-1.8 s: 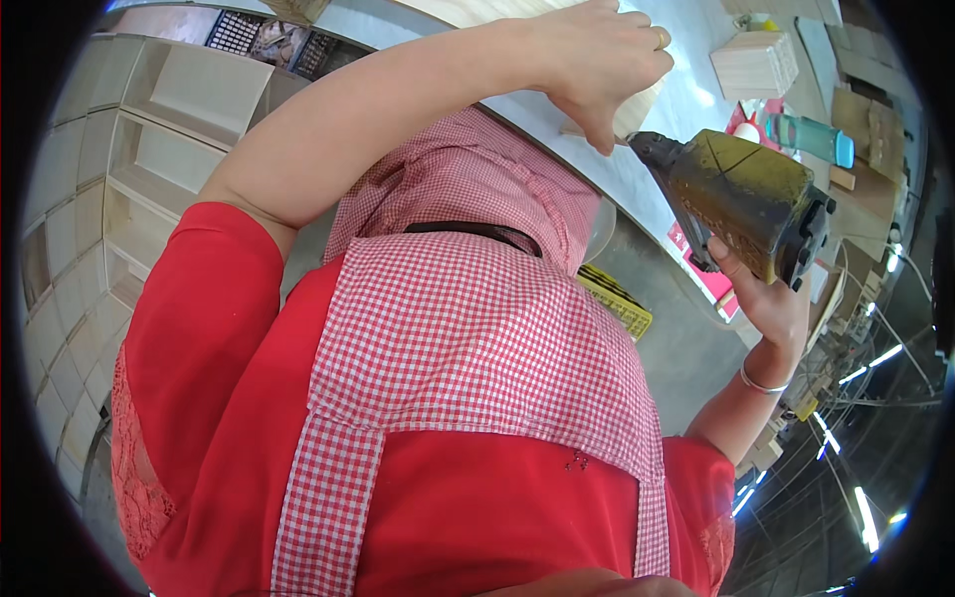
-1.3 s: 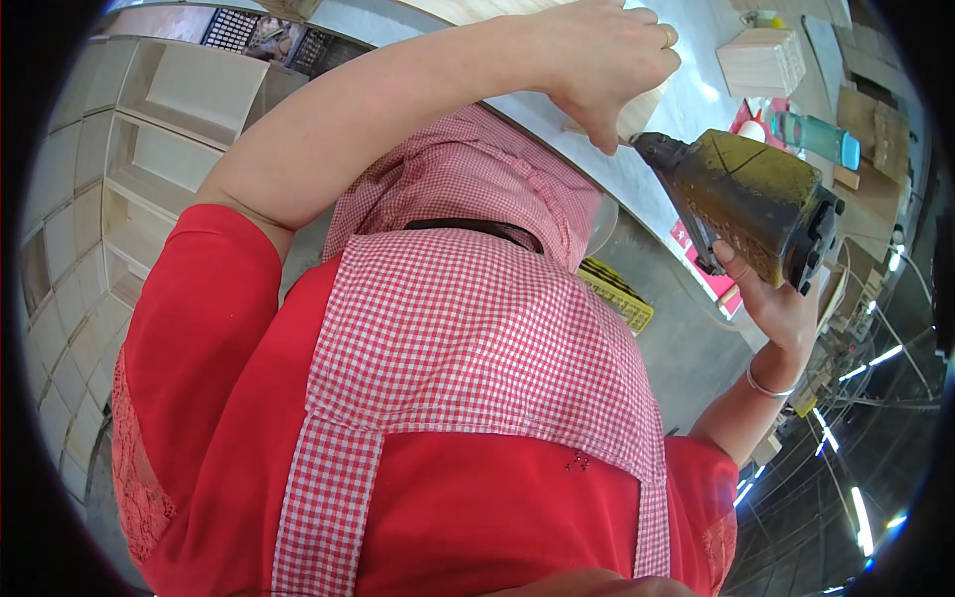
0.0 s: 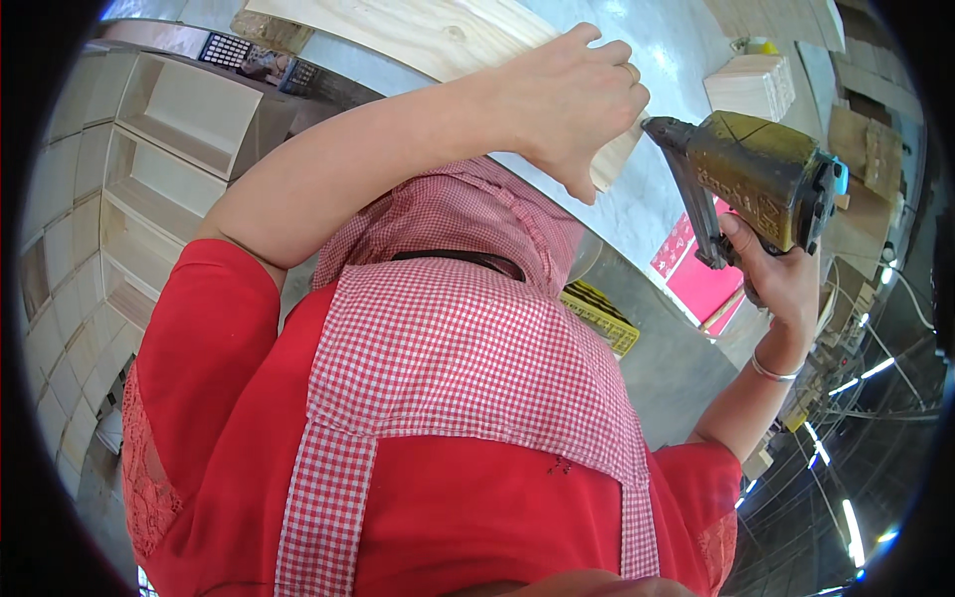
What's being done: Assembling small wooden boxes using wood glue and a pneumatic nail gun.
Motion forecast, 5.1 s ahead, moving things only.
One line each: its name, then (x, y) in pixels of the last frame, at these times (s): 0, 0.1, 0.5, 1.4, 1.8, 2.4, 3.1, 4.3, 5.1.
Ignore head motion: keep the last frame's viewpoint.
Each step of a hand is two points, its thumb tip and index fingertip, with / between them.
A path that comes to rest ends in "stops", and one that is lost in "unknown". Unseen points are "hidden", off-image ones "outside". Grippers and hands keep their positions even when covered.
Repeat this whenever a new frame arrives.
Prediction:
pneumatic nail gun: (749, 179) (749, 179) (773, 220) (718, 267) stops
long grained wooden board with end piece: (448, 39) (447, 35) (446, 16) (559, 88) (557, 94) (520, 69) (539, 80) (561, 98) (559, 100)
small square wooden panel: hidden hidden hidden (728, 96) (732, 100) (700, 256) (655, 184) (624, 181) (632, 190)
left hand: (579, 173)/(612, 101) (578, 174)/(611, 99) (582, 124)/(597, 52) (476, 60)/(476, 49) (527, 191)/(530, 177) (604, 189)/(644, 140) (607, 207)/(661, 152) (605, 226)/(673, 165) (606, 216)/(672, 161)
right hand: (721, 222)/(742, 188) (722, 220)/(743, 186) (741, 249)/(753, 235) (711, 113)/(753, 139) (720, 89)/(750, 134) (697, 275)/(711, 222) (654, 195)/(662, 188) (594, 212)/(646, 156) (593, 220)/(643, 155)

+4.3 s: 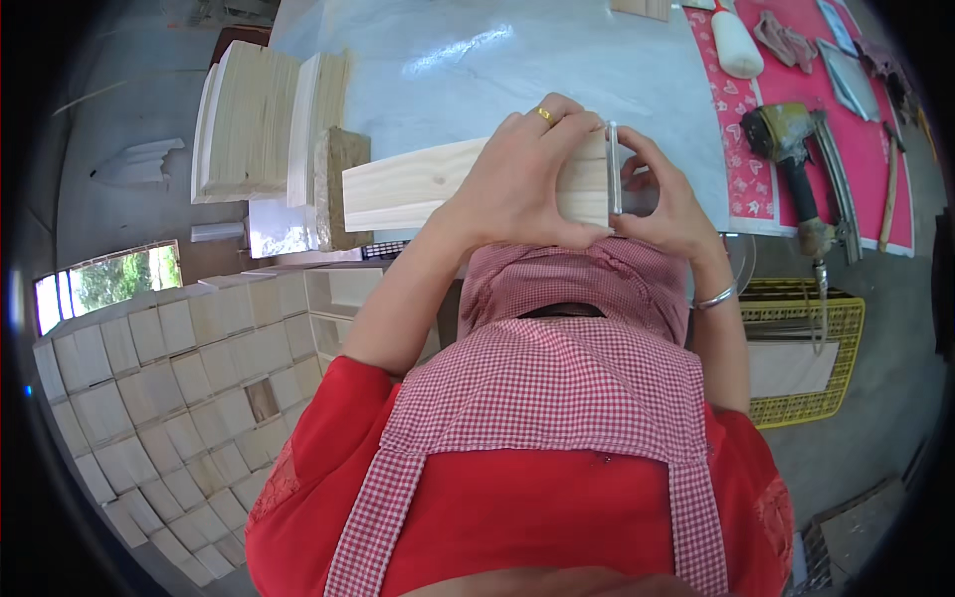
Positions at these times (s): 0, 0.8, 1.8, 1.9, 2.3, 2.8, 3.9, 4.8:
long grained wooden board with end piece: (466, 179) (470, 179) (471, 178) (470, 177) (469, 175) (468, 176) (482, 165) (482, 164)
left hand: (593, 228)/(594, 126) (594, 219)/(600, 121) (594, 220)/(596, 123) (595, 219)/(597, 124) (592, 215)/(596, 121) (593, 220)/(595, 123) (614, 203)/(610, 116) (616, 203)/(611, 117)
right hand: (612, 219)/(615, 132) (614, 227)/(611, 134) (598, 235)/(613, 128) (597, 251)/(614, 146) (596, 284)/(612, 202) (600, 262)/(632, 168) (639, 243)/(647, 195) (638, 245)/(646, 190)

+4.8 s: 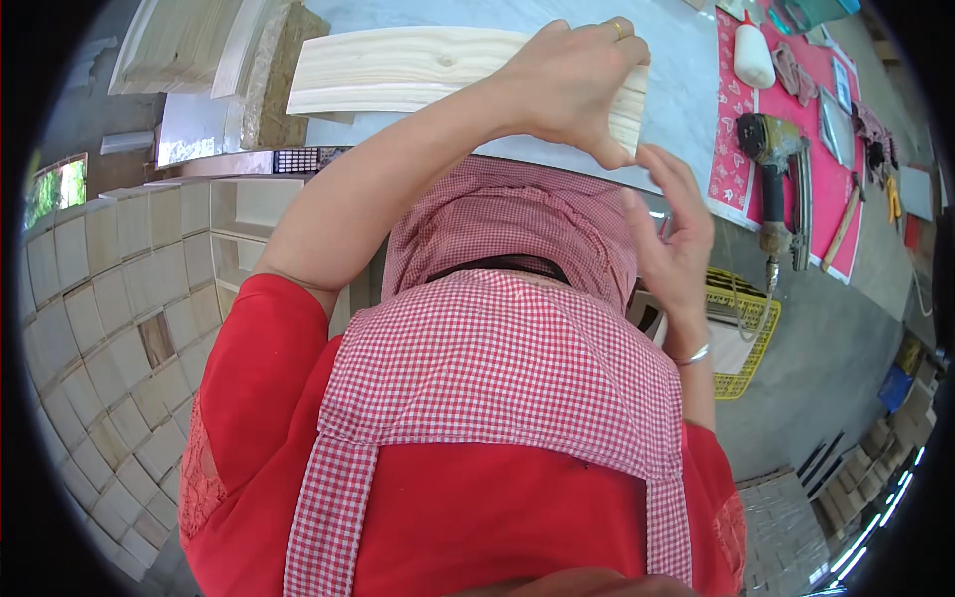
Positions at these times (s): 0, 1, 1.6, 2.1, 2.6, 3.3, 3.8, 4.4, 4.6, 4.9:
pneumatic nail gun: (773, 164) (787, 172) (769, 164) (773, 86) (753, 70) (796, 170) stops
white glue bottle with red nozzle: (752, 55) (752, 55) (752, 55) (752, 55) (752, 55) (752, 55) (756, 51) (547, 62) (400, 112) (370, 123)
long grained wooden board with end piece: (466, 72) (453, 68) (452, 73) (454, 70) (455, 72) (494, 96) (500, 106) (502, 100) (438, 111) (441, 117)
small square wooden panel: hidden hidden hidden hidden hidden (678, 127) (694, 151) (725, 138) (735, 133) (736, 134)
left hand: (615, 148)/(633, 65) (627, 157)/(631, 74) (632, 153)/(632, 80) (629, 158)/(619, 70) (629, 161)/(619, 71) (571, 141)/(555, 129) (554, 125)/(529, 132) (611, 145)/(600, 98) (606, 134)/(601, 99) (597, 136)/(594, 112)
right hand: (629, 196)/(653, 145) (779, 220)/(791, 181) (767, 228)/(777, 166) (774, 145)/(785, 102) (762, 126)/(768, 100) (786, 207)/(811, 180) (742, 56)/(781, 62) (623, 80)/(664, 39) (474, 126)/(520, 35) (450, 139)/(475, 43)

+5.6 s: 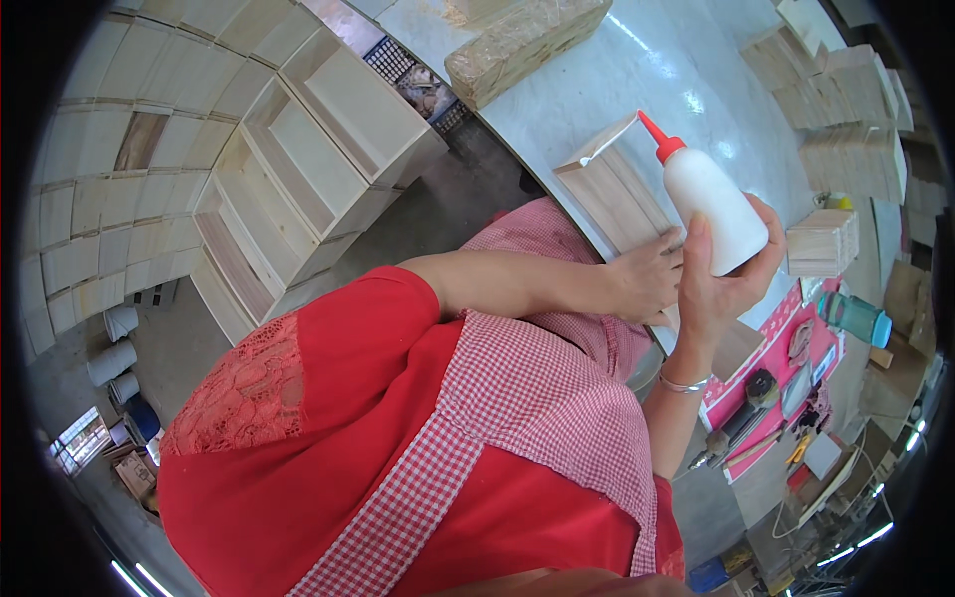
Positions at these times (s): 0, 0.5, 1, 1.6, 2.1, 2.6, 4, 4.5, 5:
white glue bottle with red nozzle: (710, 204) (748, 309) (755, 433) (778, 391) (765, 404) (789, 311) stops
long grained wooden board with end piece: (637, 224) (634, 226) (618, 193) (621, 192) (623, 191) (629, 217) stops
small square wooden panel: (736, 349) (728, 324) (719, 299) (718, 298) (717, 297) (724, 321) (724, 321) (718, 304) (713, 290)
long pale wooden board: outside outside outside outside outside outside (740, 189) (690, 175) (630, 153)
left hand: (693, 320)/(720, 281) (668, 318)/(700, 282) (645, 265)/(683, 232) unknown
right hand: (697, 215)/(753, 200) (736, 320)/(775, 291) (748, 444)/(772, 423) (769, 388)/(792, 384) (758, 403)/(777, 403) (783, 308)/(789, 328) (789, 333)/(794, 314) (755, 340)/(768, 319) (672, 317)/(731, 285)

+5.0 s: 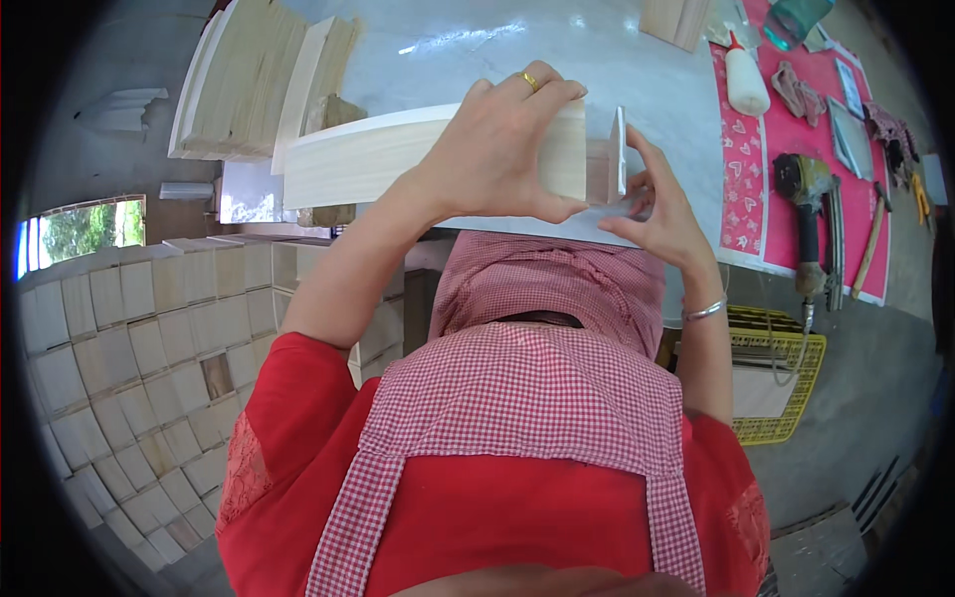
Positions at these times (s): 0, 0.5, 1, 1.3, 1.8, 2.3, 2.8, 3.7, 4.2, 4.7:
pneumatic nail gun: (809, 201) (809, 201) (809, 201) (809, 201) (809, 201) (809, 201) (809, 201) (819, 181) (765, 182) (720, 170)
small square wooden panel: (619, 155) (587, 155) (586, 155) (586, 156) (587, 172) stops
left hand: (562, 198)/(578, 103) (566, 199)/(580, 106) (564, 196)/(578, 107) (564, 196)/(577, 107) (565, 197)/(577, 107) (566, 195)/(574, 107) (565, 197)/(572, 106) (592, 184)/(593, 100) (598, 191)/(585, 106) (597, 179)/(579, 105)
right hand: (612, 216)/(627, 133) (578, 209)/(592, 130) (578, 211)/(590, 129) (579, 212)/(589, 130) (572, 227)/(597, 136) (559, 266)/(588, 182) (559, 246)/(593, 144) (811, 209)/(833, 197) (761, 229)/(768, 178) (719, 225)/(721, 164)

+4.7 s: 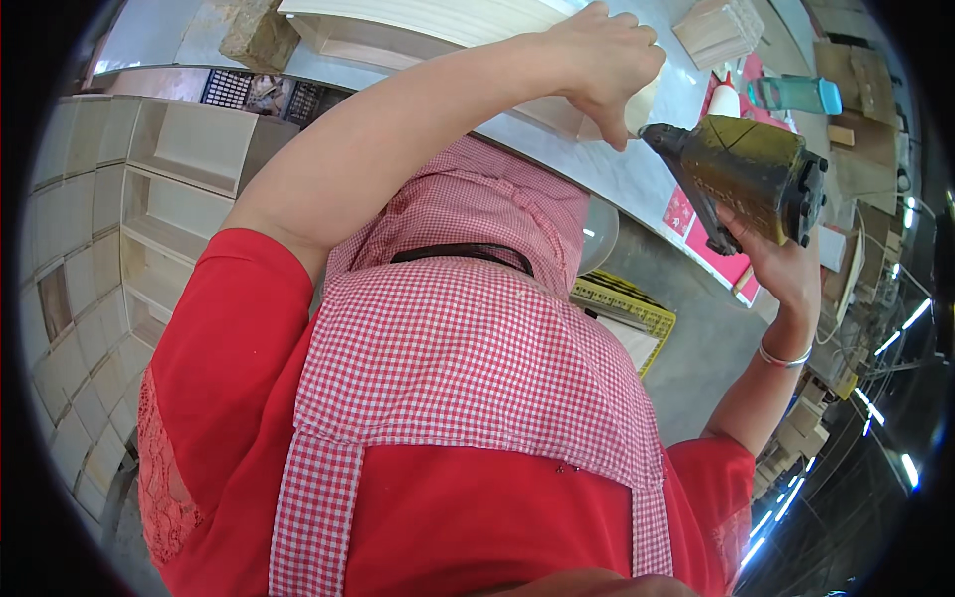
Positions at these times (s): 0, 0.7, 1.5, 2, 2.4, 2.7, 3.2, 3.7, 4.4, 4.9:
pneumatic nail gun: (743, 179) (746, 169) (756, 107) (781, 189) (792, 250) (794, 241) (773, 159) (738, 103) (725, 82) (726, 86)
long grained wooden board with end piece: (410, 57) (410, 57) (410, 57) (428, 68) (614, 176) (607, 164) (597, 156) (595, 153) (593, 147) (601, 154)
small square wooden panel: (588, 128) (588, 128) (599, 129) (607, 130) (692, 232) (695, 231) (689, 224) (690, 220) (686, 207) (687, 212)
long pale wooden board: (470, 16) (463, 16) (466, 23) (474, 24) (633, 119) (642, 125) (646, 118) (650, 127) (633, 123) (637, 128)
left hand: (610, 126)/(631, 60) (614, 131)/(636, 61) (610, 140)/(628, 66) (510, 148)/(508, 109) (592, 169)/(596, 129) (579, 210)/(599, 177) (570, 20)/(572, 46) (584, 34)/(567, 42) (551, 119)/(579, 24) (549, 126)/(583, 28)
right hand: (722, 213)/(738, 174) (727, 207)/(737, 171) (739, 143)/(745, 115) (754, 212)/(771, 183) (765, 275)/(779, 260) (763, 271)/(789, 244) (757, 210)/(776, 170) (735, 172)/(743, 116) (723, 155)/(732, 107) (725, 153)/(732, 107)

